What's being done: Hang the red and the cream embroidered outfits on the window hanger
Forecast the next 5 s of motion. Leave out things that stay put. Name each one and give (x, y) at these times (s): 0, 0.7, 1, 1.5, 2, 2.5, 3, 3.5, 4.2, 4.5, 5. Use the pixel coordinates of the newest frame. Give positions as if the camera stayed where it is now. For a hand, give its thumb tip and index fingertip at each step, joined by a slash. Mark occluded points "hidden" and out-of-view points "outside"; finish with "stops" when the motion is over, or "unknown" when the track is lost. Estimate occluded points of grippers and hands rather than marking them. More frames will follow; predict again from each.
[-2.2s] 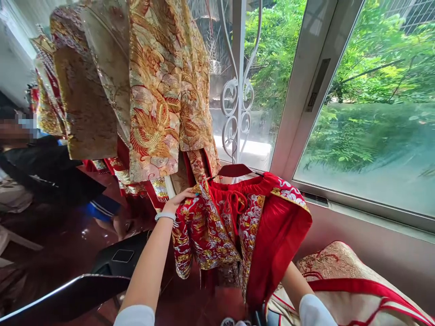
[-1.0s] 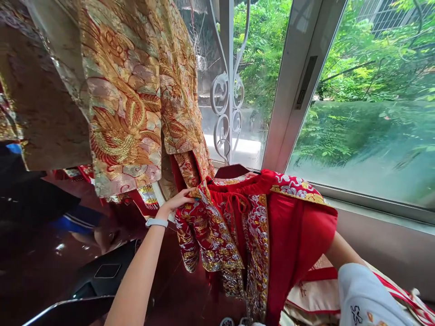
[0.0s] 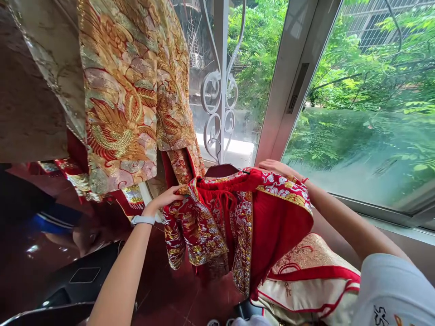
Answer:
red embroidered jacket: (231, 226) (216, 219) (216, 218) (223, 215) (213, 218) (212, 216) (211, 216) (215, 214) (218, 211) (209, 214) (223, 217)
left hand: (186, 197)/(190, 188) (184, 195)/(183, 184) (185, 197)/(184, 186) (186, 195)/(185, 181) (261, 196)/(270, 186) (265, 200)/(267, 184) (269, 213)/(262, 190) (267, 212)/(262, 191) (259, 188)/(259, 184) (262, 193)/(263, 184) (249, 206)/(257, 196)
right hand: (260, 176)/(258, 173) (265, 168)/(262, 165) (267, 172)/(264, 172) (270, 168)/(269, 168) (274, 175)/(266, 170) (272, 172)/(269, 166) (270, 180)/(266, 174) (274, 172)/(271, 175) (292, 179)/(287, 176) (288, 202)/(282, 196) (305, 217)/(295, 204)

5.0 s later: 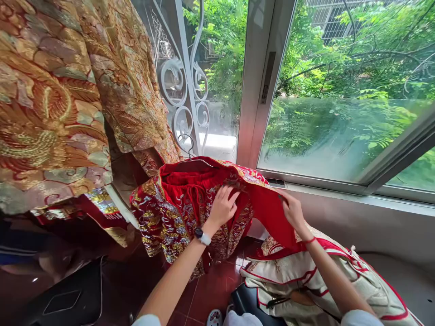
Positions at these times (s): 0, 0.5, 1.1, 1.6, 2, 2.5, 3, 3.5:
red embroidered jacket: (207, 214) (200, 222) (195, 221) (192, 218) (191, 221) (199, 225) (198, 210) (197, 204)
left hand: (232, 199)/(238, 188) (229, 178)/(236, 155) (222, 168)/(231, 155) (173, 202)/(153, 194) (169, 194)/(159, 179) (194, 201)/(185, 184) (189, 215)/(174, 210) (198, 212)/(193, 202)
right hand: (283, 201)/(274, 190) (267, 225)/(261, 210) (226, 242)/(220, 221) (221, 204)/(233, 186) (232, 183)/(227, 169) (214, 211)/(211, 193) (214, 210)/(221, 206) (210, 218)/(211, 222)

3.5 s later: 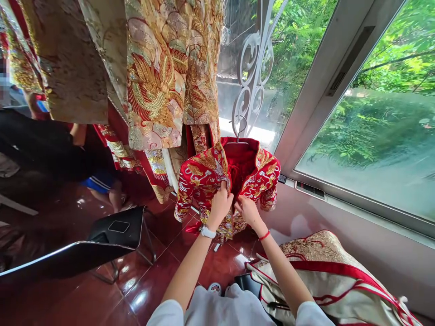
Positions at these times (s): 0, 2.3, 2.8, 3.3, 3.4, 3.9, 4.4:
red embroidered jacket: (228, 187) (227, 191) (232, 191) (235, 196) (234, 195) (230, 191) (230, 189)
left hand: (228, 194)/(225, 184) (227, 242)/(223, 244) (223, 255)/(218, 258) (220, 273)/(218, 267) (220, 274)/(219, 267) (228, 271)/(227, 263) (230, 269)/(230, 259)

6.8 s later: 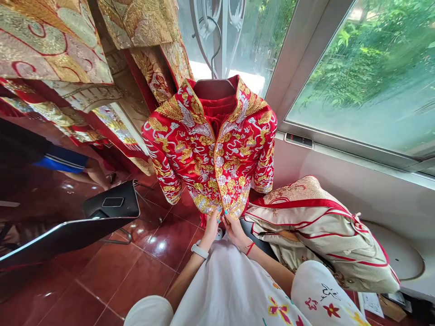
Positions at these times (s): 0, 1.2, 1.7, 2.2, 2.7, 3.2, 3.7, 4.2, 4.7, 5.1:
left hand: (219, 209)/(218, 208) (221, 209)/(216, 202) (222, 210)/(219, 205) (222, 214)/(224, 212) (223, 218)/(222, 216) (220, 217)/(218, 215) (221, 220)/(218, 217) (221, 221)/(219, 218) (218, 216)/(216, 219) (215, 215)/(214, 211)
right hand: (225, 215)/(227, 211) (223, 212)/(223, 207) (222, 208)/(222, 206) (223, 212)/(223, 215) (223, 213)/(223, 217) (226, 218)/(229, 218) (227, 218)/(225, 221) (223, 218)/(227, 223) (218, 209)/(223, 212) (217, 210)/(220, 214)

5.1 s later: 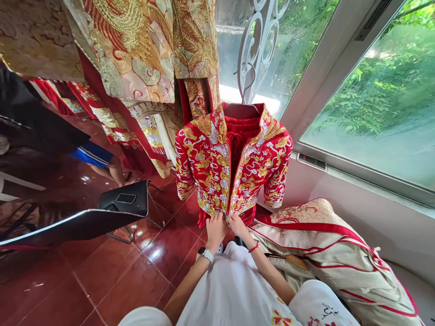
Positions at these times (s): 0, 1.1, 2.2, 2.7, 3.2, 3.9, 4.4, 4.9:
left hand: (224, 224)/(223, 220) (228, 203)/(230, 202) (230, 182)/(232, 184) (178, 150)/(172, 146) (175, 130)/(175, 130) (195, 148)/(182, 140) (199, 195)/(197, 194) (197, 209)/(197, 206)
right hand: (227, 219)/(230, 224) (232, 191)/(236, 196) (238, 135)/(239, 139) (284, 133)/(289, 128) (282, 129)/(282, 128) (274, 142)/(281, 135) (258, 188)/(257, 189) (241, 192)/(238, 195)

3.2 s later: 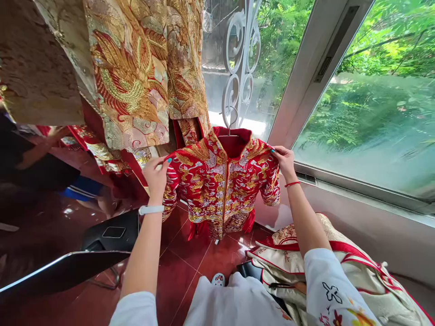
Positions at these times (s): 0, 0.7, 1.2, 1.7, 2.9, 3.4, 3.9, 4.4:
left hand: (170, 163)/(170, 162) (190, 176)/(176, 169) (196, 224)/(194, 222) (194, 239)/(194, 235) (230, 219)/(231, 213) (266, 151)/(266, 154) (269, 155)/(267, 152) (270, 158)/(272, 157)
right hand: (269, 153)/(269, 152) (265, 164)/(270, 157) (255, 209)/(255, 210) (239, 215)/(237, 218) (265, 173)/(266, 168) (280, 176)/(280, 180) (283, 178)/(287, 173) (272, 181)/(271, 178)

